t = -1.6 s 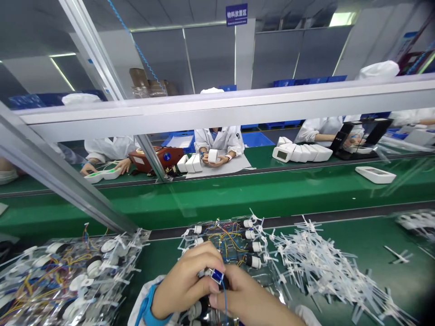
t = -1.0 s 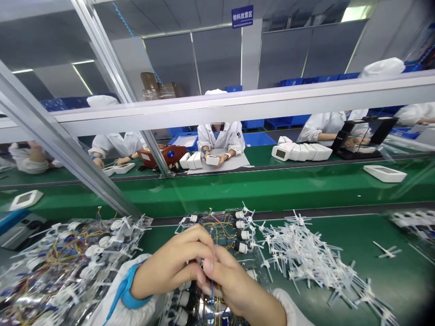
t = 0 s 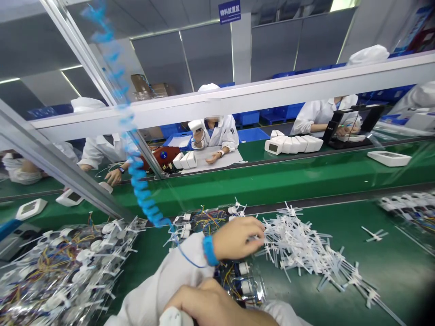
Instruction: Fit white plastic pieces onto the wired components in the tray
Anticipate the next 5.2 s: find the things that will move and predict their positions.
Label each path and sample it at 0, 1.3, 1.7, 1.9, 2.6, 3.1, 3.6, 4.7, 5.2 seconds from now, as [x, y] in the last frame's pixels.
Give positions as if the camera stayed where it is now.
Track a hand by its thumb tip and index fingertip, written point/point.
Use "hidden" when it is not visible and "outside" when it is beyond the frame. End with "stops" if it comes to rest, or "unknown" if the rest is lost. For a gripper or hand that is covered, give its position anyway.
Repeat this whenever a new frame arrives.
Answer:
black and white wired pump with blue valve: [175, 318] [196, 233] [193, 233] [193, 234] [193, 236] stops
white plastic cross connector with tubes: [259, 237] [187, 228] [186, 228] [185, 228] [184, 230] [181, 230] [180, 231] [181, 236] [184, 234]
left hand: [258, 242]/[258, 241] [186, 227]/[190, 227] [187, 225]/[189, 227] [185, 226]/[188, 227] [184, 228]/[188, 228] [182, 227]/[187, 229] [182, 229]/[187, 231] [181, 231]/[185, 235] [186, 231]/[188, 238]
right hand: outside/[163, 322] [184, 243]/[195, 246] [182, 243]/[195, 249] [182, 242]/[195, 249] [182, 246]/[191, 249] [180, 248]/[191, 250] [179, 248]/[188, 249] [177, 242]/[190, 255] [177, 243]/[191, 253]

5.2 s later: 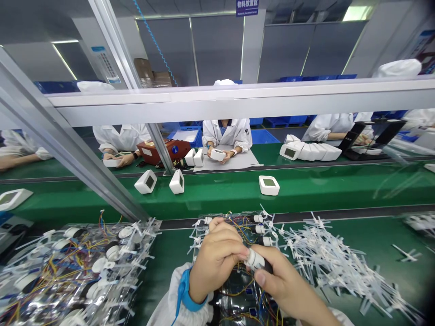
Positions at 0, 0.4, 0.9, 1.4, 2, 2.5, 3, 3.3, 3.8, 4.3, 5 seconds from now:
black and white wired pump with blue valve: [258, 262] [260, 265] [256, 249] [253, 248] [252, 246] [253, 246] [256, 248] stops
white plastic cross connector with tubes: [246, 255] [247, 259] [241, 239] [231, 226] [233, 230] [238, 235] [242, 237] stops
left hand: [250, 253]/[250, 260] [249, 254]/[249, 261] [243, 241]/[243, 228] [224, 219]/[218, 214] [233, 239]/[235, 245] [239, 243]/[241, 245] [241, 245]/[243, 249] [242, 246]/[245, 251] [244, 249]/[247, 252] [246, 254]/[248, 257] [246, 249]/[248, 254]
right hand: [256, 273]/[251, 278] [259, 277]/[258, 279] [253, 257]/[251, 264] [248, 253]/[244, 261] [246, 250]/[241, 256] [246, 254]/[247, 261] [250, 258]/[249, 262] [249, 259]/[248, 262] [246, 259]/[245, 262] [243, 262]/[245, 266] [244, 260]/[249, 261]

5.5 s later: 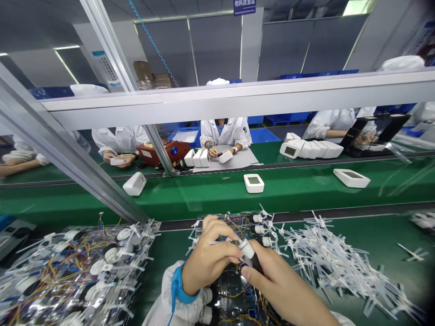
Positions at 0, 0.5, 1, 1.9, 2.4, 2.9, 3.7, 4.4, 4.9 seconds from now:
black and white wired pump with blue valve: [249, 253] [262, 254] [318, 262] [315, 324] [296, 309] [300, 319] outside stops
white plastic cross connector with tubes: [230, 242] [234, 245] [263, 218] [292, 267] [286, 269] [288, 274] [293, 285] stops
bunch of black and white wired pumps: hidden hidden [274, 292] [274, 292] [274, 292] [262, 263] [286, 322] [285, 318] outside
left hand: [237, 255]/[240, 258] [240, 252]/[244, 263] [253, 240]/[256, 232] [280, 281]/[277, 266] [277, 279]/[274, 260] [268, 269]/[269, 261] outside outside [326, 322]/outside
right hand: [240, 265]/[243, 265] [241, 266]/[245, 266] [267, 240]/[266, 226] outside/[284, 319] outside [263, 287]/[270, 286] outside outside [319, 297]/[317, 300]

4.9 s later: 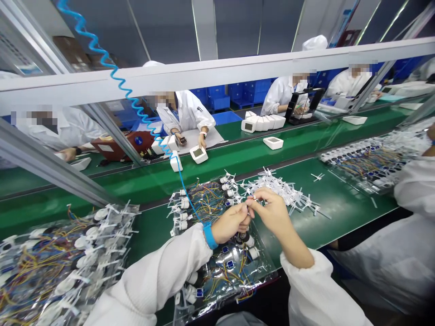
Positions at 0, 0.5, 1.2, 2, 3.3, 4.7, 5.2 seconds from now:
bunch of black and white wired pumps: [243, 235] [220, 219] [218, 260] [203, 265] [210, 265] hidden [165, 264]
black and white wired pump with blue valve: hidden [243, 230] [243, 230] [243, 230] [242, 232] [161, 263] [166, 237]
black and white wired pump with blue valve: [252, 254] hidden hidden hidden [251, 257] [119, 280] [146, 229]
left hand: [247, 204]/[250, 216] [208, 173]/[216, 174] [225, 290]/[224, 261] [216, 267]/[210, 268] [217, 274]/[216, 272] unknown
right hand: [248, 198]/[249, 202] [254, 265]/[243, 254] [232, 241]/[234, 244] [266, 289]/[241, 277] [260, 238]/[261, 257] [146, 217]/[161, 237] [142, 216]/[143, 221]

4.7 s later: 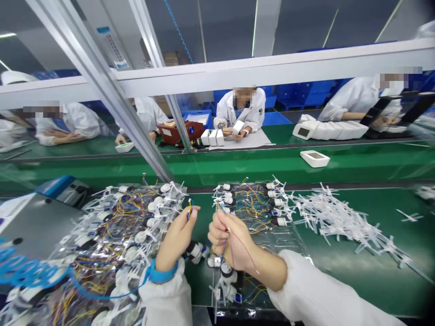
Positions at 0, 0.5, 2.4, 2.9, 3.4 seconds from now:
bunch of black and white wired pumps: hidden [203, 248] [185, 242] stops
black and white wired pump with blue valve: [220, 254] [210, 226] hidden hidden [202, 216]
black and white wired pump with blue valve: [226, 268] [205, 215] [218, 202] [237, 182] [257, 200]
right hand: [220, 207]/[225, 229] [194, 199]/[194, 204] [260, 203]/[252, 202] unknown

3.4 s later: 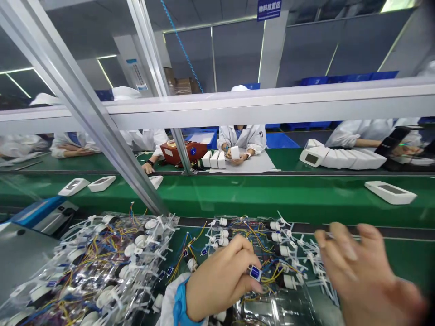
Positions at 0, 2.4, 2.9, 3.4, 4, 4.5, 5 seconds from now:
black and white wired pump with blue valve: [254, 273] [321, 245] [310, 247] [343, 248] [291, 256] [278, 264] [281, 268]
white plastic cross connector with tubes: hidden hidden hidden [310, 236] [240, 241] [264, 252] [267, 259]

